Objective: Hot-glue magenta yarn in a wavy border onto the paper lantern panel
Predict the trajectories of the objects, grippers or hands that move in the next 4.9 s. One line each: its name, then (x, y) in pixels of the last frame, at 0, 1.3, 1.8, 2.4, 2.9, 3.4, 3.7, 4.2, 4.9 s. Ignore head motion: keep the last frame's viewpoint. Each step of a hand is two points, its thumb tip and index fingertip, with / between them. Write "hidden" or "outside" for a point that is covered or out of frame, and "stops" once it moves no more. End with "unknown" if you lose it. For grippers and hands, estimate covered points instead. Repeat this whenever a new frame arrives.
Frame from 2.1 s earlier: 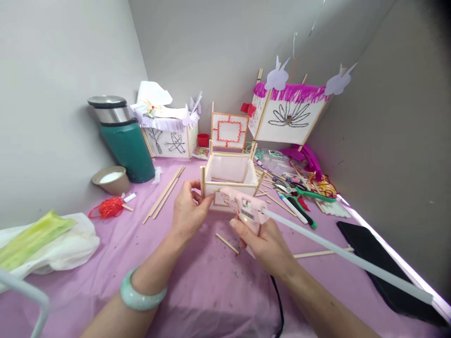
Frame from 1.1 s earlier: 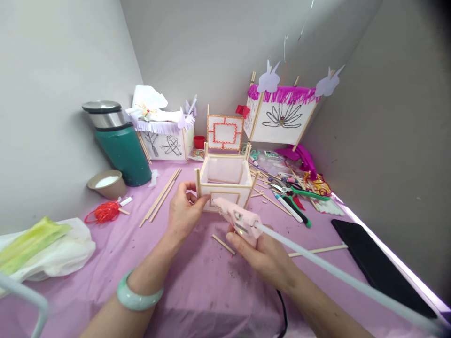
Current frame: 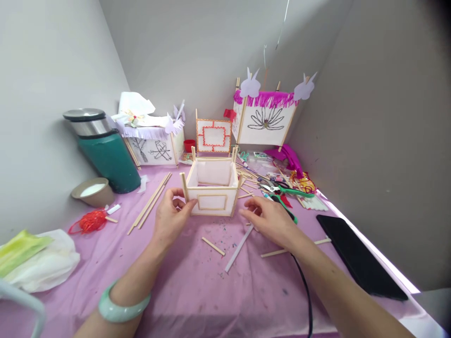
pink hot glue gun: (256, 213) hidden hidden hidden (262, 218) (262, 218) (262, 218) (263, 213) (293, 184)
left hand: (196, 200)/(186, 196) (198, 198)/(188, 196) (198, 198)/(187, 196) (198, 199)/(187, 196) (174, 192)/(177, 195) (182, 196)/(180, 206) (185, 197)/(184, 204) (184, 192)/(182, 198) (190, 209)/(194, 193)
right hand: (244, 210)/(247, 210) (230, 202)/(237, 204) (229, 202)/(236, 204) (228, 202)/(236, 204) (272, 216)/(273, 220) (268, 229)/(275, 224) (269, 232)/(275, 225) (269, 225)/(274, 223) (291, 185)/(281, 193)

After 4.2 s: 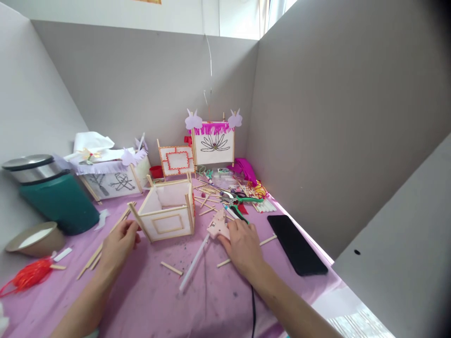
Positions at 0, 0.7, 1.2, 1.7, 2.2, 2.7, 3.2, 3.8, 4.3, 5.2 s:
pink hot glue gun: (218, 225) (233, 196) (228, 200) (214, 213) (214, 211) (169, 231) (101, 235) (96, 241) stops
left hand: (139, 221)/(140, 227) (145, 236)/(151, 220) (159, 226)/(155, 228) (156, 221)/(145, 226) (144, 220)/(146, 229) (178, 265)/(182, 241) (92, 259)/(87, 258) (130, 230)/(130, 227) (152, 219)/(157, 219) (149, 221)/(154, 218)
right hand: (221, 235)/(225, 232) (228, 197)/(227, 204) (223, 202)/(221, 211) (209, 218)/(210, 232) (209, 220)/(206, 239) (173, 238)/(162, 236) (183, 232)/(181, 229) (194, 220)/(196, 216) (194, 215)/(195, 216) (195, 215)/(194, 214)

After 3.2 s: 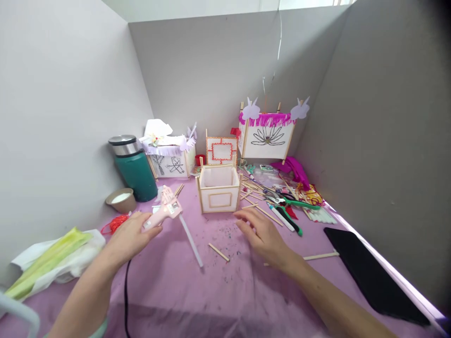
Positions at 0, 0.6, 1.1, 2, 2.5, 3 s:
left hand: (161, 224)/(155, 222) (187, 207)/(185, 205) (202, 202)/(205, 203) (200, 204)/(202, 201) (157, 230)/(161, 215) (54, 270)/(11, 258)
right hand: (239, 221)/(234, 217) (239, 211)/(240, 208) (239, 207)/(240, 208) (241, 207)/(240, 206) (244, 205)/(243, 205) (244, 206)/(243, 205)

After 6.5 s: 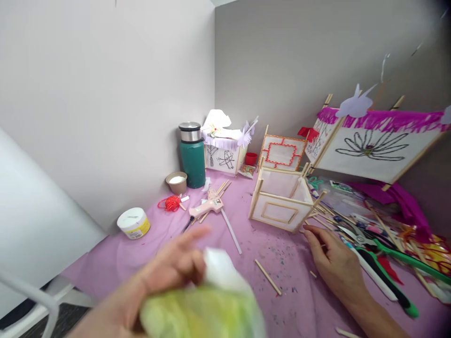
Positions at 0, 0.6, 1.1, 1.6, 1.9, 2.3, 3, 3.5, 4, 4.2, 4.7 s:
pale green vegetable piece in white tissue: (204, 308) (134, 209) (135, 212) hidden hidden hidden hidden hidden hidden hidden hidden
magenta yarn ball with loose strand: hidden hidden hidden hidden hidden hidden hidden (440, 240) outside outside (322, 269)
yellow yarn bundle: (433, 258) (433, 258) (433, 258) (433, 258) (433, 258) (433, 258) (433, 258) (433, 258) outside outside (328, 265)
folded magenta crepe paper: (403, 205) (403, 205) (403, 205) (403, 205) (403, 205) (403, 205) (365, 199) stops
left hand: (181, 297)/(181, 218) (143, 212)/(113, 187) (144, 214)/(127, 192) unknown
right hand: (307, 234)/(303, 229) (305, 234)/(302, 230) (309, 233)/(304, 229) (320, 228)/(313, 229) (399, 229)/(407, 226) (418, 226)/(432, 223) (385, 213)/(391, 208) (442, 238)/outside outside unknown

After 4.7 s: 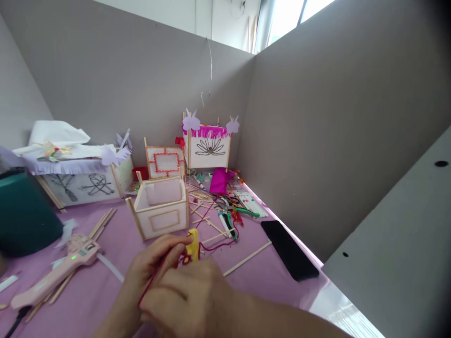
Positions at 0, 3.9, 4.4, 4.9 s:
magenta yarn ball with loose strand: (176, 258) (246, 145) (146, 327) outside
yellow yarn bundle: (192, 246) (220, 227) stops
right hand: (140, 325)/(149, 328) (245, 139)/(246, 141) (166, 314)/(154, 308) outside

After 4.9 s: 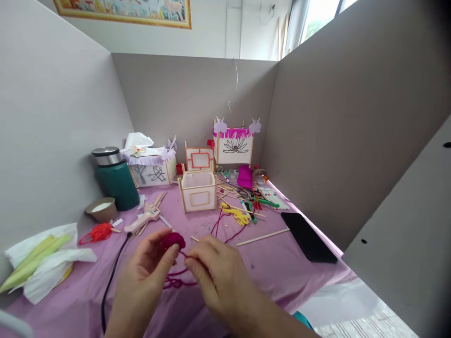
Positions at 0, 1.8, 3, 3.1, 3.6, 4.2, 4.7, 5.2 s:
magenta yarn ball with loose strand: (173, 244) hidden (168, 233) (175, 227) (217, 212) (188, 256) (212, 204) (203, 213)
yellow yarn bundle: (236, 213) (236, 213) (263, 182) (262, 183) (238, 197) (249, 179) (233, 185) (220, 205)
right hand: (190, 256)/(187, 265) (256, 193)/(257, 190) (267, 162)/(264, 165) (263, 163)/(261, 168) (239, 165)/(238, 171) (270, 139)/(267, 141) (234, 152)/(234, 155) (226, 195)/(230, 198)

